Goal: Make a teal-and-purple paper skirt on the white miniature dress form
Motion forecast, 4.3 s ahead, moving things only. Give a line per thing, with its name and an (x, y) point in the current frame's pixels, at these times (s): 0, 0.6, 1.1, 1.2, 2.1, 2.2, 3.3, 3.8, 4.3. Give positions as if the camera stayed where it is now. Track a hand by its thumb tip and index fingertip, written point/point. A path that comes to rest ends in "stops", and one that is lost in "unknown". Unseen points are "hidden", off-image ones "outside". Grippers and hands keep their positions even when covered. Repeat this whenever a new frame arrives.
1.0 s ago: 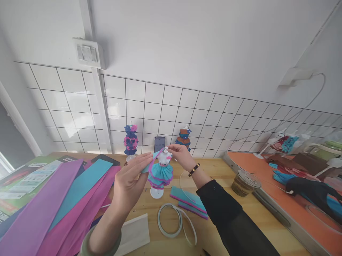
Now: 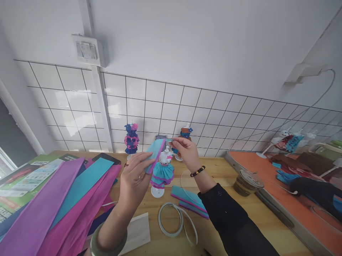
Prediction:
teal paper strip with purple edge: (157, 149) (158, 161) (162, 159) (162, 158) (163, 158) (162, 158) (162, 162) stops
left hand: (153, 167)/(157, 162) (154, 171)/(162, 167) (164, 174)/(174, 168) (165, 173)/(174, 168) (165, 173)/(173, 170) (165, 173)/(173, 170) (162, 170)/(159, 165) (156, 159)/(151, 152) (153, 158)/(151, 152)
right hand: (174, 141)/(172, 140) (167, 149)/(165, 149) (168, 158)/(165, 158) (169, 159)/(166, 160) (173, 162)/(170, 161) (174, 163)/(171, 163) (172, 165)/(168, 166) stops

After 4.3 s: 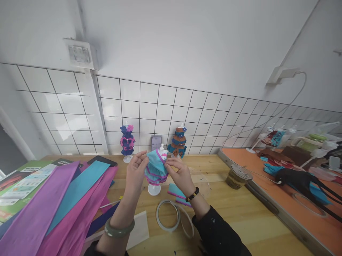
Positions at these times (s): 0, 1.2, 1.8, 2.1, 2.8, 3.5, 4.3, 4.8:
teal paper strip with purple edge: (157, 161) (154, 141) (172, 143) (186, 157) (201, 210) (165, 244) (167, 227) (167, 233)
left hand: (149, 157)/(147, 151) (159, 163)/(144, 145) (160, 165)/(150, 148) (159, 168)/(150, 147) (159, 172)/(146, 151) (152, 223)/(153, 221) (149, 232)/(151, 222) (149, 235)/(151, 229)
right hand: (166, 165)/(163, 166) (160, 132)/(158, 135) (181, 132)/(179, 135) (197, 145)/(195, 144) (215, 191)/(205, 183) (174, 252)/(167, 220) (193, 228)/(189, 221) (192, 225)/(189, 220)

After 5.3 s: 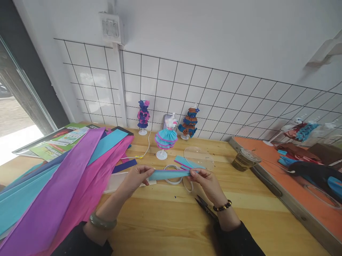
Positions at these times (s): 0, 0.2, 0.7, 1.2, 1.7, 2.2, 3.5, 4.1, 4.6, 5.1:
left hand: (155, 169)/(155, 174) (154, 168)/(154, 172) (154, 166)/(154, 170) (154, 172)/(153, 165) (152, 171)/(152, 171) (153, 171)/(153, 171) (153, 170)/(152, 168) (152, 167)/(150, 168) (153, 173)/(153, 161) (150, 173)/(151, 170)

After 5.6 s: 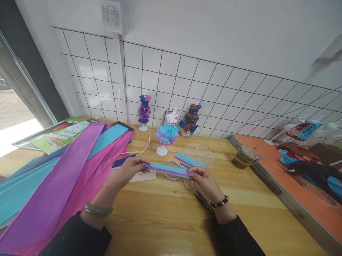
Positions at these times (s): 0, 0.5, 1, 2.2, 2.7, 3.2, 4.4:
teal paper strip with purple edge: (168, 170) (167, 169) (162, 167) (154, 172) (153, 169) (160, 194) (159, 203)
left hand: (148, 164)/(150, 164) (146, 164)/(150, 162) (148, 163)/(148, 158) (150, 159)/(149, 153) (160, 169)/(158, 162) (169, 194)/(174, 187) (163, 210)/(173, 202)
right hand: (188, 173)/(188, 174) (190, 173)/(187, 172) (183, 176)/(183, 173) (158, 196)/(156, 188) (158, 192)/(158, 184) (171, 177)/(165, 178) (178, 182)/(178, 184)

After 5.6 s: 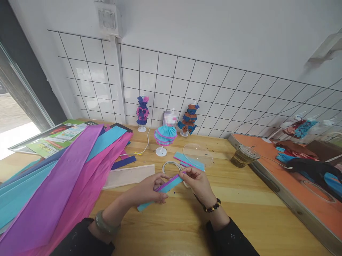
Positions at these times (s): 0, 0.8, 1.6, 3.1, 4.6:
teal paper strip with purple edge: (164, 190) (163, 193) (162, 195) (180, 180) (187, 143)
left hand: (170, 198)/(171, 183) (169, 191)/(170, 190) (172, 191)/(169, 190) (177, 207)/(172, 204) (181, 147)/(178, 150)
right hand: (180, 174)/(181, 175) (180, 174)/(182, 172) (171, 177)/(173, 165) (185, 166)/(180, 168) (194, 135)/(189, 141)

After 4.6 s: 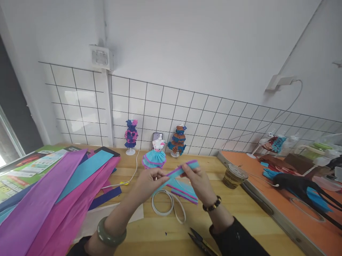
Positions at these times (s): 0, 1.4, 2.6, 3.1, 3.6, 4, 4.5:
teal paper strip with purple edge: (175, 173) (161, 147) (162, 146) (162, 145) (164, 146) (164, 146) (166, 148)
left hand: (169, 178)/(167, 182) (159, 153)/(157, 158) (159, 154)/(158, 157) (158, 154)/(156, 157) (159, 155)/(157, 157) (159, 155)/(157, 158) (161, 157)/(158, 159)
right hand: (181, 165)/(176, 170) (165, 135)/(162, 139) (165, 135)/(161, 139) (164, 134)/(163, 139) (164, 135)/(164, 140) (165, 133)/(163, 138) (163, 135)/(163, 140)

